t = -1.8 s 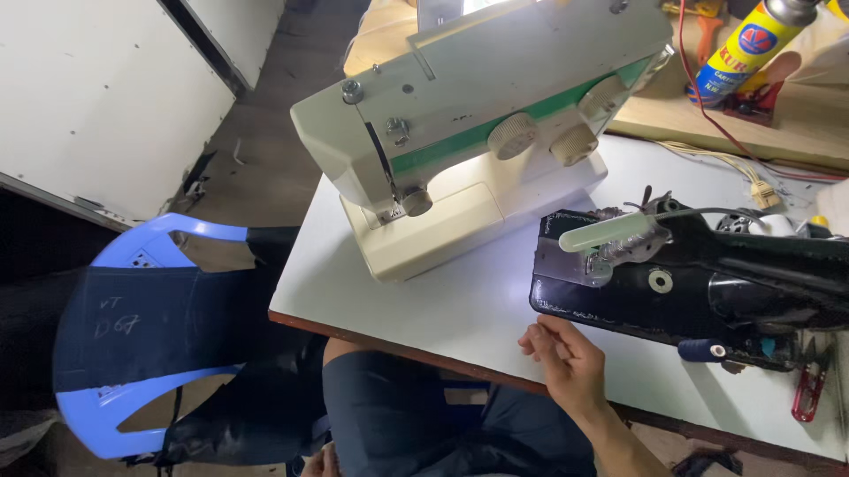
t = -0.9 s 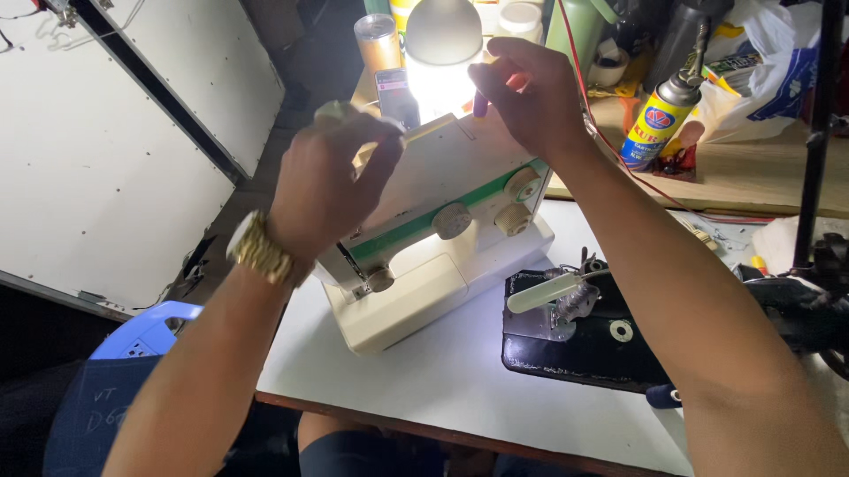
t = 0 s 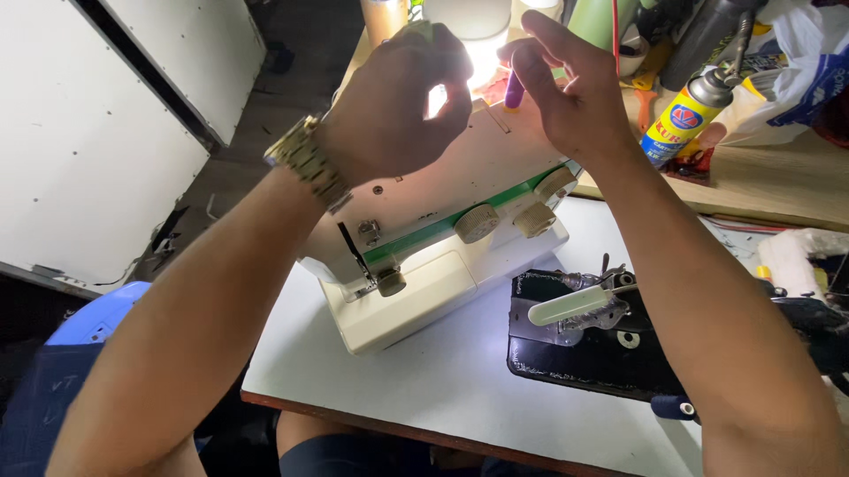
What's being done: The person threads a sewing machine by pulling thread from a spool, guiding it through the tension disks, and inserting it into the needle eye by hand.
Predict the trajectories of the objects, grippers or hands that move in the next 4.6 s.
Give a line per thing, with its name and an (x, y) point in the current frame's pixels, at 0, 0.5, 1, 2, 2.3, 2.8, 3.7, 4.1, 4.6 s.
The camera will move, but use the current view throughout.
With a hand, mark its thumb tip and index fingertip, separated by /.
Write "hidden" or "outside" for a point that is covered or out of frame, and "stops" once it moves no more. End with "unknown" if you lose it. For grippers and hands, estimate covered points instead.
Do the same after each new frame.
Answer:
thin strand of sewing thread: (486, 80) (411, 143) (382, 149) (443, 145) (394, 149) (288, 160) (366, 146) (336, 168) (332, 174)
left hand: (457, 93)/(455, 108) (298, 194)/(305, 199) (267, 203)/(278, 206) (305, 243)/(296, 266) (287, 194)/(272, 222) (265, 163)/(251, 196) (344, 186)/(364, 146) (290, 187)/(304, 191) (346, 195)/(359, 190)
right hand: (517, 49)/(506, 46) (516, 61)/(514, 81) (506, 62)/(507, 61) (516, 71)/(523, 87) (513, 55)/(510, 63) (316, 170)/(323, 136) (354, 161)/(381, 171) (328, 147)/(376, 169) (371, 181)/(397, 150)

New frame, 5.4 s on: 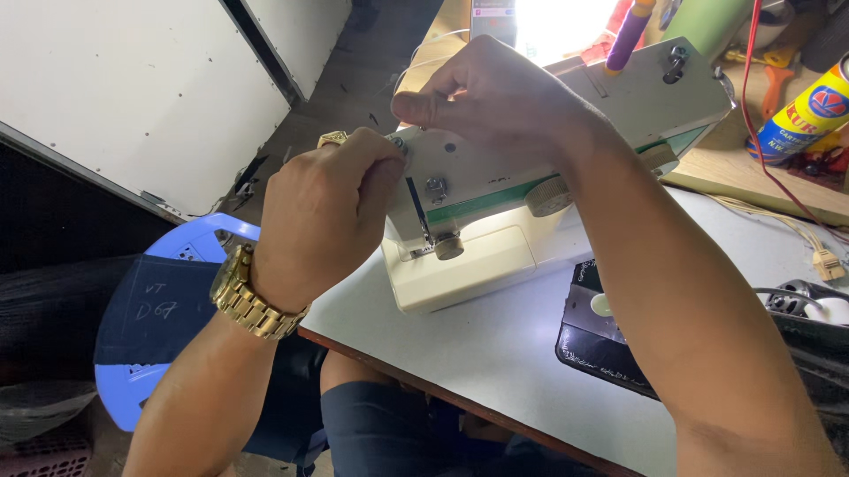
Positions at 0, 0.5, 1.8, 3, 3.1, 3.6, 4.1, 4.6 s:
thin strand of sewing thread: (406, 135) (407, 144) (406, 179) (406, 177) (407, 177) (417, 161) (407, 178) (428, 187)
left hand: (388, 166)/(393, 166) (380, 175)/(388, 182) (397, 218)/(402, 227) (393, 213)/(399, 221) (395, 212)/(401, 223) (393, 194)/(395, 205) (396, 216)/(402, 224) (430, 239)/(434, 253)
right hand: (389, 104)/(443, 138) (415, 111)/(420, 96) (406, 110)/(423, 85) (426, 122)/(417, 96) (418, 130)/(412, 98) (433, 118)/(421, 107) (429, 118)/(424, 104) (430, 119)/(422, 111)

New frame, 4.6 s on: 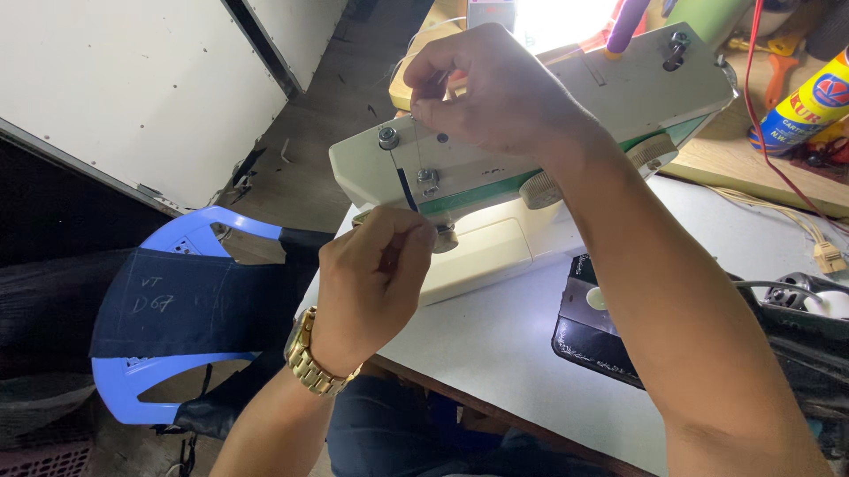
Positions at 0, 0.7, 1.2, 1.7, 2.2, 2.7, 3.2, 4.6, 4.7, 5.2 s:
thin strand of sewing thread: (419, 179) (416, 175) (414, 189) (421, 197) (428, 198) (438, 198) (440, 196) (429, 211) stops
left hand: (420, 232)/(425, 247) (399, 220)/(400, 236) (390, 241)/(397, 252) (417, 260)/(425, 268) (437, 261)/(443, 269) (463, 245)/(470, 256) (462, 254)/(469, 264) (401, 249)/(416, 262) (399, 250)/(415, 259) (368, 240)/(383, 248)

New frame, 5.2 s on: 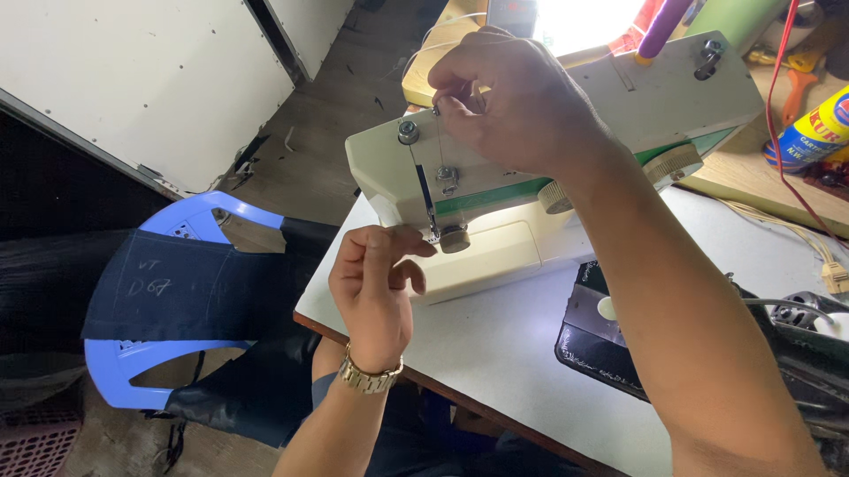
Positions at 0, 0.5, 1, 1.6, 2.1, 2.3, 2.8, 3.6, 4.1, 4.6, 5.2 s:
thin strand of sewing thread: (438, 212) (445, 240) (428, 211) (427, 188) hidden hidden hidden hidden hidden (410, 196) (412, 222)
left hand: (378, 236)/(392, 244) (450, 289)/(462, 295) (400, 197)/(408, 207) (411, 144)/(400, 163) (407, 145)/(399, 160) (405, 146)/(397, 158) (403, 147)/(394, 159) (407, 146)/(398, 159) (395, 154)/(400, 156) (383, 211)/(388, 218) (397, 264)/(409, 272)
right hand: (448, 100)/(441, 96) (447, 99)/(442, 99) (448, 96)/(442, 96) (447, 101)/(442, 99) (506, 39)/(503, 40) outside (792, 46)/(706, 61) (739, 51)/(707, 65) (730, 71)/(718, 52) (735, 58)/(723, 41) (730, 55)/(721, 76)

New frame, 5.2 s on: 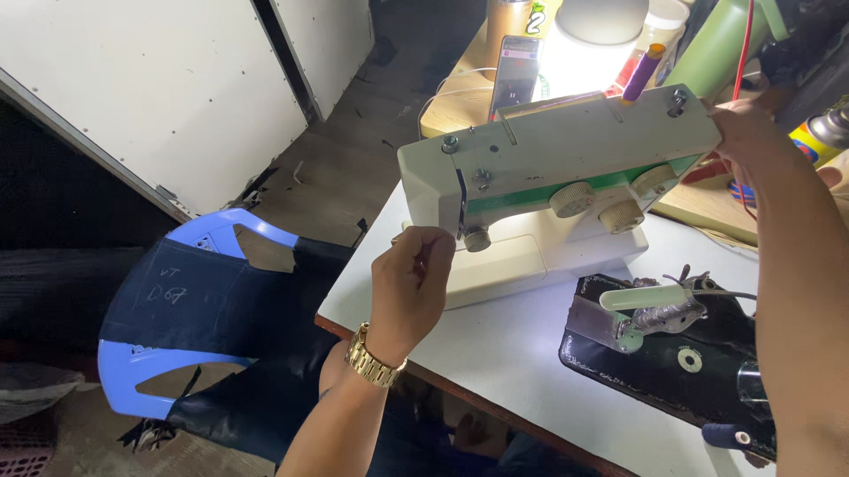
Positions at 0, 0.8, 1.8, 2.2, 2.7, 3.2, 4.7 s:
white sewing machine with green stripe: (536, 197) (536, 197) (538, 201) (534, 199) (502, 209) stops
thin strand of sewing thread: (455, 212) (454, 265) (458, 254) (459, 242) (416, 238) (418, 245) (418, 253)
left hand: (441, 246)/(450, 254) (448, 296)/(452, 301) (463, 267)/(462, 265) (461, 261)/(459, 261) (420, 261)/(420, 262) (420, 268)/(418, 267) (419, 278)/(420, 276)
right hand: (697, 107)/(691, 123) (614, 230)/(607, 245) (560, 285)/(584, 268) (633, 228)/(651, 241) (595, 280)/(619, 272) (513, 293)/(511, 303) (706, 108)/(696, 132)

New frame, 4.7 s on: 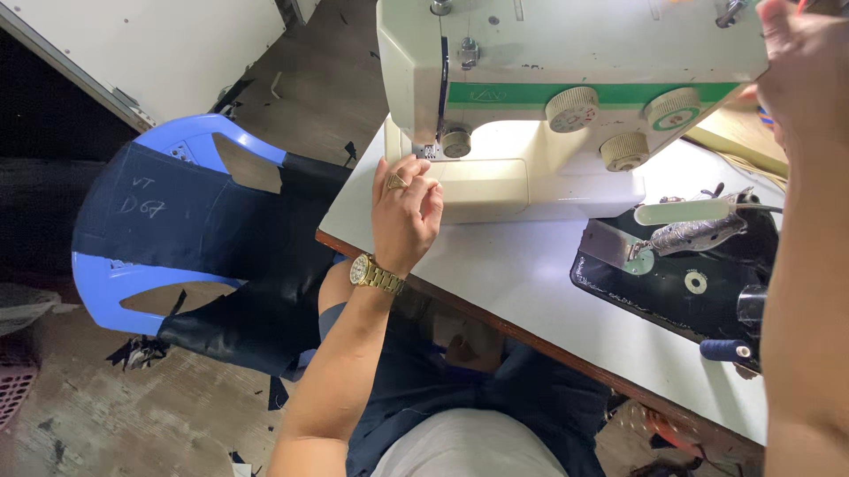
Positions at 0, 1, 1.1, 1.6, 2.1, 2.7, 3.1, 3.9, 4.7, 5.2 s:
thin strand of sewing thread: (435, 162) (429, 174) (427, 170) (432, 163) (422, 163) (430, 202) (456, 204) (459, 216) (436, 161) (441, 160)
left hand: (435, 190)/(435, 188) (420, 200)/(416, 200) (422, 200)/(418, 200) (412, 182)/(410, 189) (379, 167)/(378, 175) (433, 219)/(427, 228) (438, 215)/(459, 200) (453, 222)/(456, 215) (422, 156)/(417, 164) (423, 154)/(420, 167)
right hand: outside/(760, 31) (440, 180)/(434, 178) (433, 178)/(433, 177) (437, 146)/(457, 178) (442, 144)/(448, 160) (435, 201)/(442, 196) (454, 222)/(457, 216) (467, 221)/(467, 205) (449, 162)/(460, 174) (440, 158)/(451, 174)

